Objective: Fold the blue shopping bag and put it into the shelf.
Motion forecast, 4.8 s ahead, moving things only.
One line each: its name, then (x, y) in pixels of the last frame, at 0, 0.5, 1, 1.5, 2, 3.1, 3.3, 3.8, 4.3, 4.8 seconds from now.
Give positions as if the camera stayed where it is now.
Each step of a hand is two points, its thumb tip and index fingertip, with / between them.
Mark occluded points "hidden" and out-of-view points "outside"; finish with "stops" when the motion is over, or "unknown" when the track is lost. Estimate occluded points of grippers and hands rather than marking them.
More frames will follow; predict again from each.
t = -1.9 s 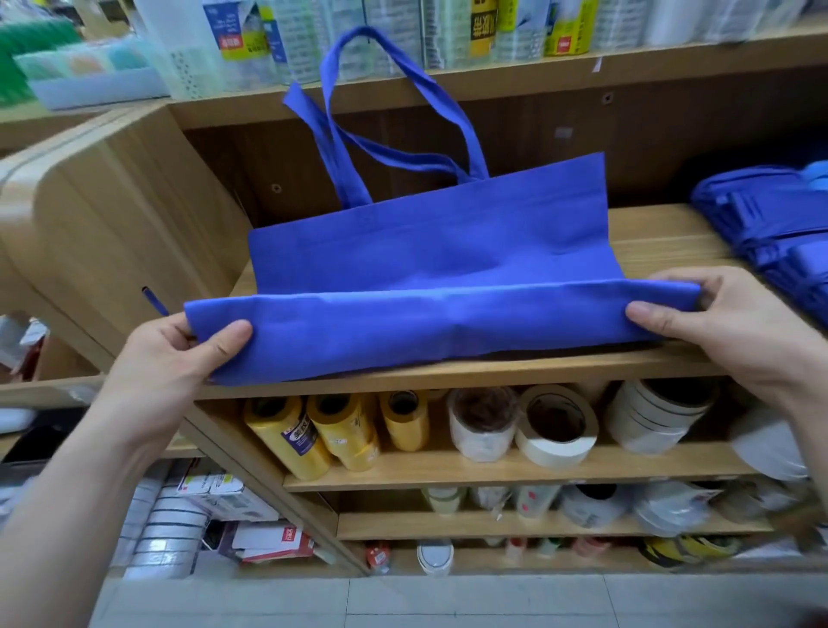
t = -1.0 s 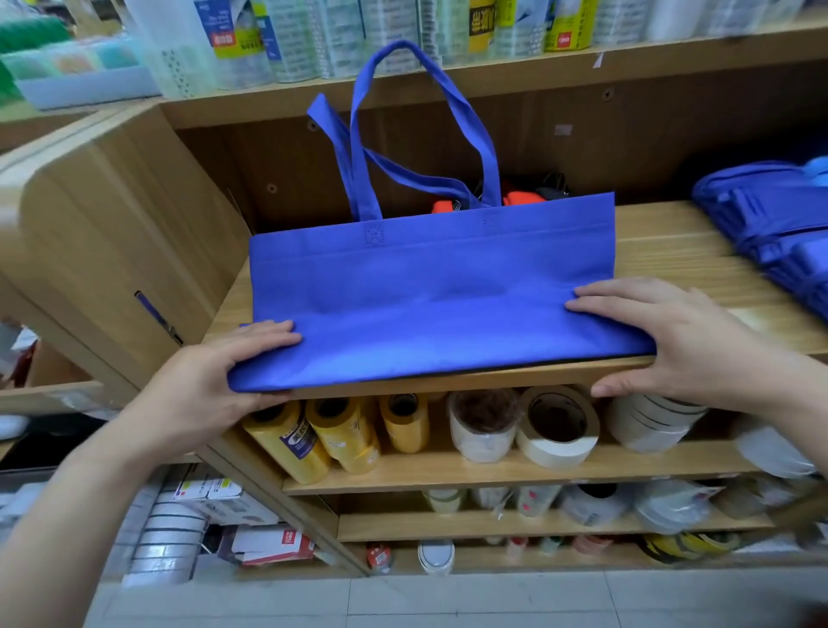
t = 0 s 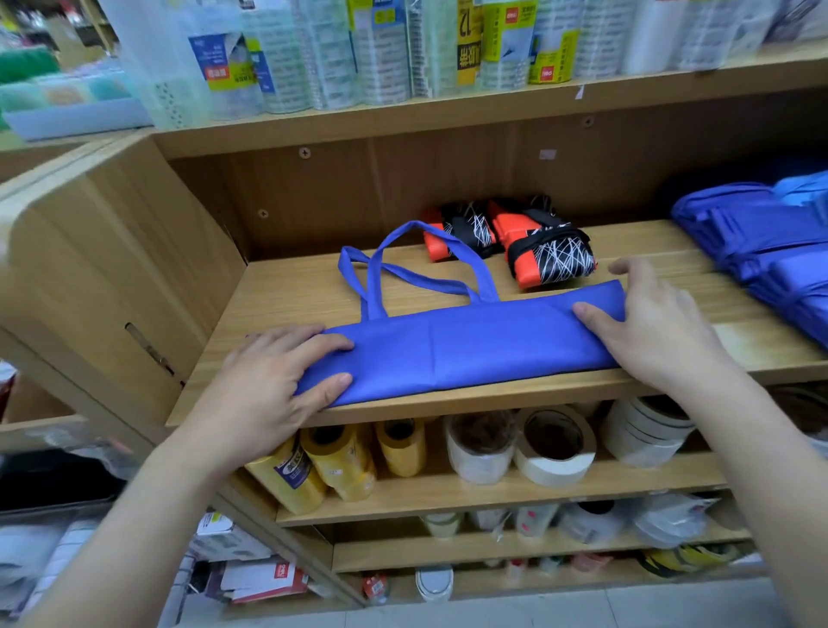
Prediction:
blue shopping bag: (453, 346) (459, 361) (466, 379) (424, 393) (401, 328) (420, 344) (417, 326) (412, 315) (421, 335) (469, 328)
left hand: (351, 375)/(354, 344) (349, 412)/(338, 375) (413, 353)/(417, 334) (357, 341)/(375, 322) (372, 366)/(381, 364) (412, 459)/(413, 359) (362, 386)/(396, 356) (403, 315)/(390, 300) (403, 320)/(393, 312) (291, 341)/(303, 317)
right hand: (575, 304)/(614, 271) (550, 312)/(583, 224) (449, 223)/(416, 96) (478, 356)/(424, 342) (430, 357)/(443, 374) (404, 297)/(424, 246) (406, 292)/(418, 253) (436, 243)/(435, 271) (381, 316)/(422, 320) (452, 340)/(479, 312)

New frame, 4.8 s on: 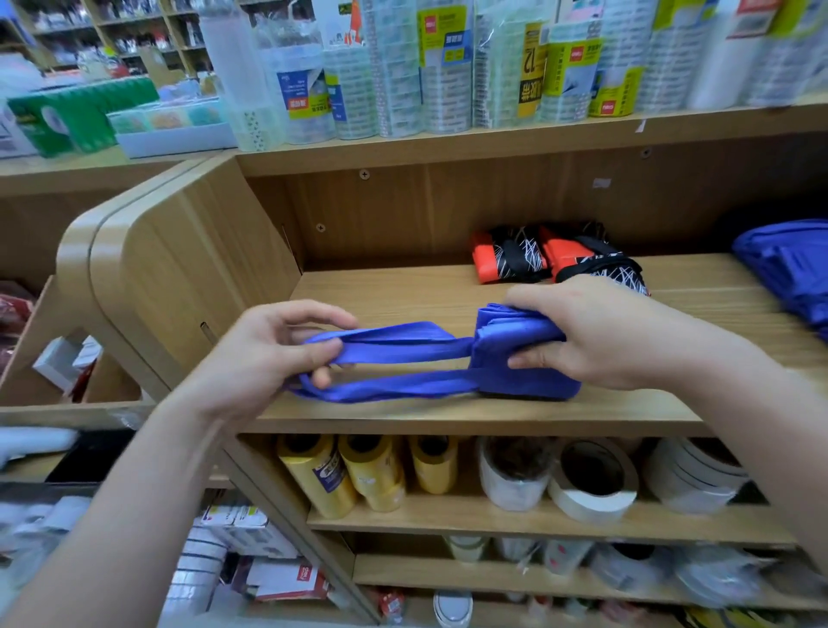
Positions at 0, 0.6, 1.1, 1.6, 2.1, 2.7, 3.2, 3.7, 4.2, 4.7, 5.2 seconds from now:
blue shopping bag: (517, 352) (547, 353) (584, 333) (545, 324) (532, 332) (609, 397) (563, 352) (551, 324) (586, 340) (557, 349) (584, 333)
left hand: (346, 351)/(359, 329) (463, 448)/(434, 365) (418, 408)/(395, 398) (410, 230)/(455, 211) (391, 241)/(435, 212) (472, 287)/(444, 325) (404, 169)/(491, 194) (440, 272)/(434, 268) (490, 355)/(482, 326) (490, 280)/(524, 264) (457, 266)/(501, 257)
right hand: (498, 362)/(529, 337) (529, 355)/(557, 329) (560, 324)/(564, 308) (543, 322)/(513, 263) (497, 308)/(480, 298) (530, 352)/(523, 366) (542, 364)/(489, 261) (535, 304)/(522, 279) (582, 302)/(571, 282) (556, 310)/(521, 289) (573, 319)/(554, 261)

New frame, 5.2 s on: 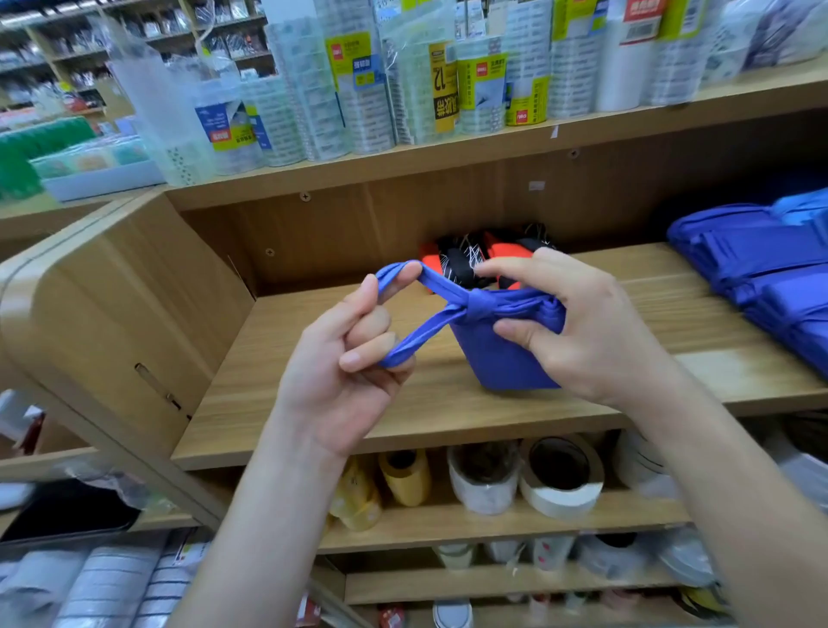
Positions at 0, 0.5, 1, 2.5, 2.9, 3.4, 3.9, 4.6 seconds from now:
blue shopping bag: (507, 339) (485, 365) (502, 350) (538, 293) (522, 305) (529, 294) (532, 290) (498, 318)
left hand: (377, 286)/(421, 273) (414, 311)/(436, 294) (437, 331)/(470, 330) (474, 315)/(476, 319) (469, 320)/(467, 308) (482, 308)/(465, 323) (481, 350)/(487, 344) (509, 330)/(482, 294)
right hand: (498, 325)/(474, 271) (491, 353)/(453, 310) (514, 321)/(507, 272) (491, 292)/(564, 259) (487, 292)/(532, 270) (517, 266)/(549, 270) (532, 266)/(577, 268) (521, 276)/(511, 274)

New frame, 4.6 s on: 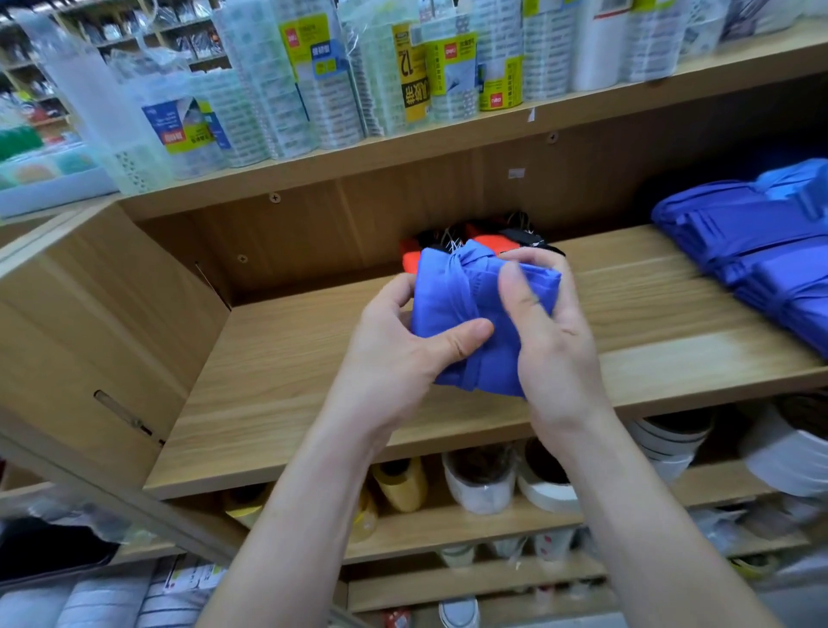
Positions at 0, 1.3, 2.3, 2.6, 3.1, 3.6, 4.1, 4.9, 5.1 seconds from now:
blue shopping bag: (481, 317) (680, 303) (616, 225) (620, 223) (636, 225) stops
left hand: (493, 330)/(464, 291) (636, 340)/(670, 295) (616, 217)/(570, 217) (630, 241)/(618, 203) (688, 244)/(681, 203) outside outside outside outside
right hand: (503, 270)/(492, 269) (736, 278)/(732, 240) (771, 227)/(745, 210) outside/(819, 204) outside outside outside outside outside

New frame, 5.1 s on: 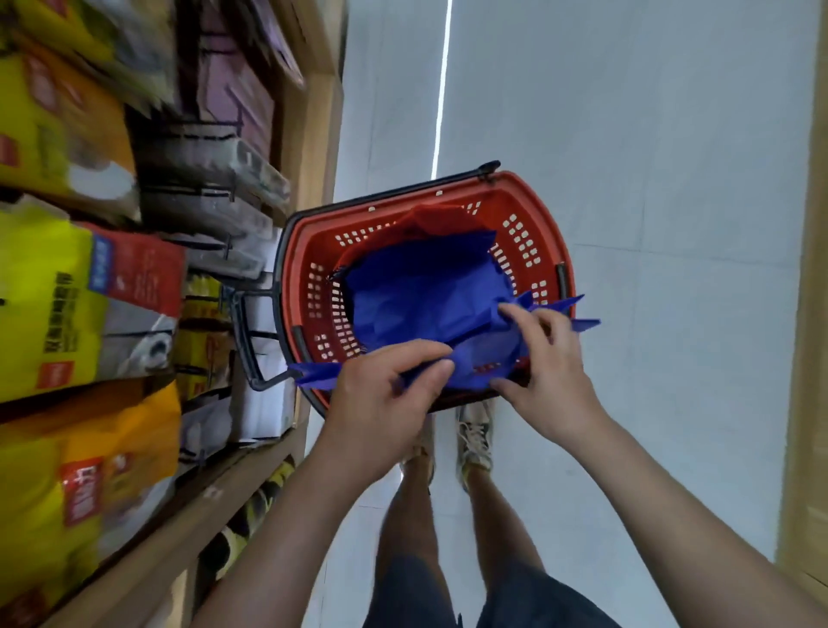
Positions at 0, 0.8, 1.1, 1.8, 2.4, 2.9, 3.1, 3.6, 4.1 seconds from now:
blue shopping bag: (459, 356) hidden (155, 578) hidden hidden hidden hidden hidden hidden

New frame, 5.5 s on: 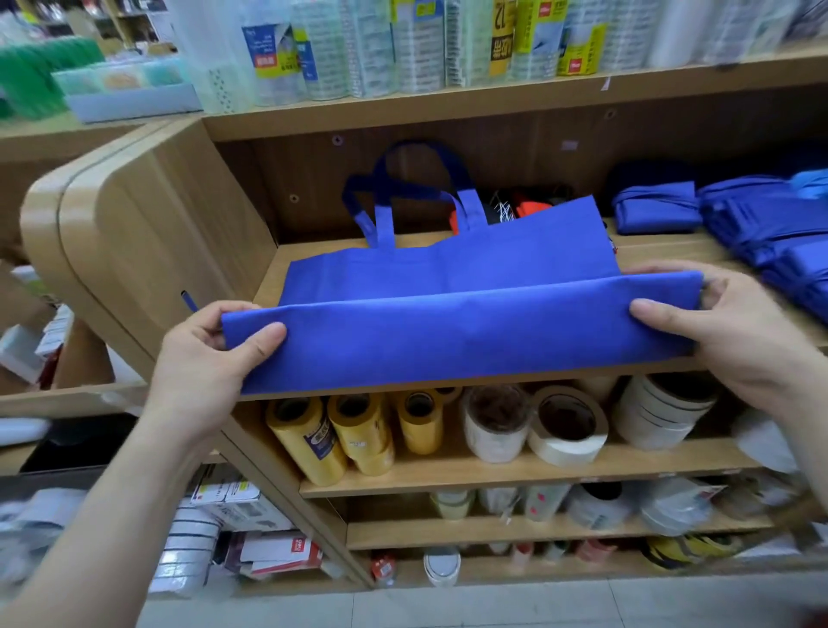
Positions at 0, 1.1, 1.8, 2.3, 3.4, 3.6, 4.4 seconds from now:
blue shopping bag: (453, 311) (451, 313) (475, 319) (453, 336) (425, 390) (415, 270) (414, 306)
left hand: (283, 325)/(268, 312) (285, 333)/(271, 317) (350, 341)/(346, 317) (442, 331)/(436, 248) (386, 433)/(405, 333) (379, 334)/(388, 333) (385, 337)/(416, 310)
right hand: (635, 309)/(626, 271) (624, 304)/(618, 297) (586, 284)/(621, 260) (522, 239)/(494, 164) (456, 394)/(419, 335) (434, 310)/(481, 348) (425, 302)/(457, 262)

